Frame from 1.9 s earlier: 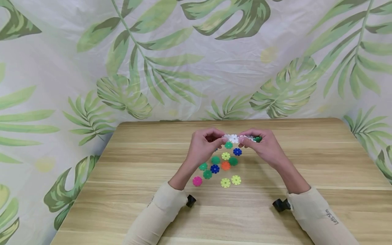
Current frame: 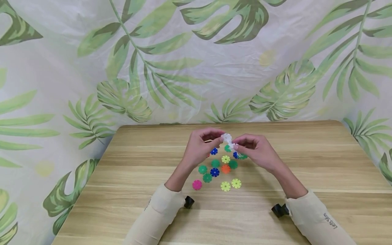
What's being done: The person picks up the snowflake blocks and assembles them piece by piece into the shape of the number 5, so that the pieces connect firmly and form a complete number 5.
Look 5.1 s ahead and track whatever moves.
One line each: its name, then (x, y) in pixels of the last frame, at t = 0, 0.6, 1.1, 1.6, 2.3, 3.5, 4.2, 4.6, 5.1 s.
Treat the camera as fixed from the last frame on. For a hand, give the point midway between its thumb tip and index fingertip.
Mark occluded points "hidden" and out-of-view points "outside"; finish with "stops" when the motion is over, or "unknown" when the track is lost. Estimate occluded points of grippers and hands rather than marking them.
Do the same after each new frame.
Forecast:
white and green snowflake block assembly: (235, 149) (233, 152) (236, 156) (239, 152) (243, 150) (243, 150) (243, 151) (242, 151) (239, 153)
white snowflake block: (227, 138) (229, 140) (234, 144) (238, 140) stops
green snowflake block: (203, 169) (203, 169) (203, 169) (203, 169) (203, 169) (203, 169) (209, 154) (213, 145) (220, 138)
left hand: (217, 136) (219, 138) (223, 141) (216, 143) (203, 158) (197, 169) (203, 155) (207, 146) (214, 139)
right hand: (226, 146) (225, 144) (226, 143) (231, 139) stops

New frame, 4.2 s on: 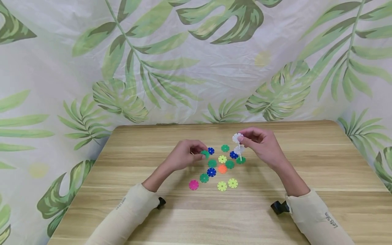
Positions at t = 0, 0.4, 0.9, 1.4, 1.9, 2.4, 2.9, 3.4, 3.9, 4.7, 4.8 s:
white and green snowflake block assembly: (239, 150) (238, 151) (236, 153) (234, 154) (232, 154) (232, 153) (233, 154) (233, 154) (231, 153) (236, 155) (235, 155)
green snowflake block: (205, 154) (209, 145) (217, 138) (223, 140) (224, 142) (225, 141) (226, 142) stops
left hand: (199, 155) (204, 146) (210, 139) (215, 141) (217, 144) stops

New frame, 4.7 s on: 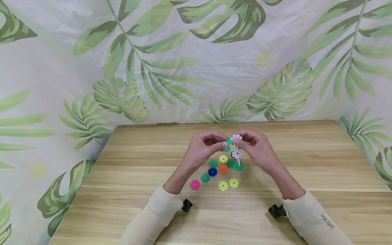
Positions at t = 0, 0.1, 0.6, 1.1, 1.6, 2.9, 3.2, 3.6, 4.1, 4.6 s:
pink snowflake block: (195, 184) (195, 184) (195, 184) (195, 184) (195, 184) (195, 184) (196, 184) (197, 182) (205, 158) (217, 137)
left hand: (219, 142) (219, 142) (217, 141) (210, 145) (202, 160) (190, 181) (191, 182) (192, 179) (198, 157) (210, 137)

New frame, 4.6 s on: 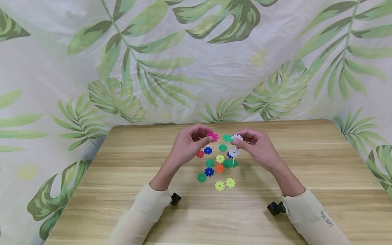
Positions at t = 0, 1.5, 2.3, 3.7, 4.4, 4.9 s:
white and green snowflake block assembly: (233, 152) (234, 152) (238, 153) (241, 153) stops
green snowflake block: (228, 138) (229, 140) (230, 140) (235, 141) stops
pink snowflake block: (213, 137) (221, 139) (222, 140) (226, 139) stops
left hand: (206, 137) (213, 140) (215, 139) (212, 138) (206, 153) (204, 160)

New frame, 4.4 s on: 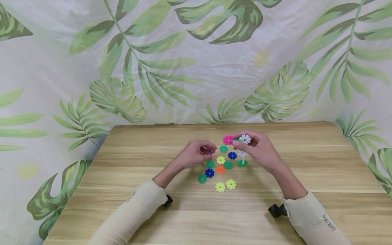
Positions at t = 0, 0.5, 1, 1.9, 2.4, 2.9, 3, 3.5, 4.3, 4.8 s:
green snowflake block: (211, 165) (211, 165) (211, 165) (210, 144) (214, 140) (216, 143) (216, 142) (217, 145) stops
left hand: (207, 153) (204, 161) (205, 164) (205, 145) (208, 142) (209, 144) (209, 144) (210, 146) stops

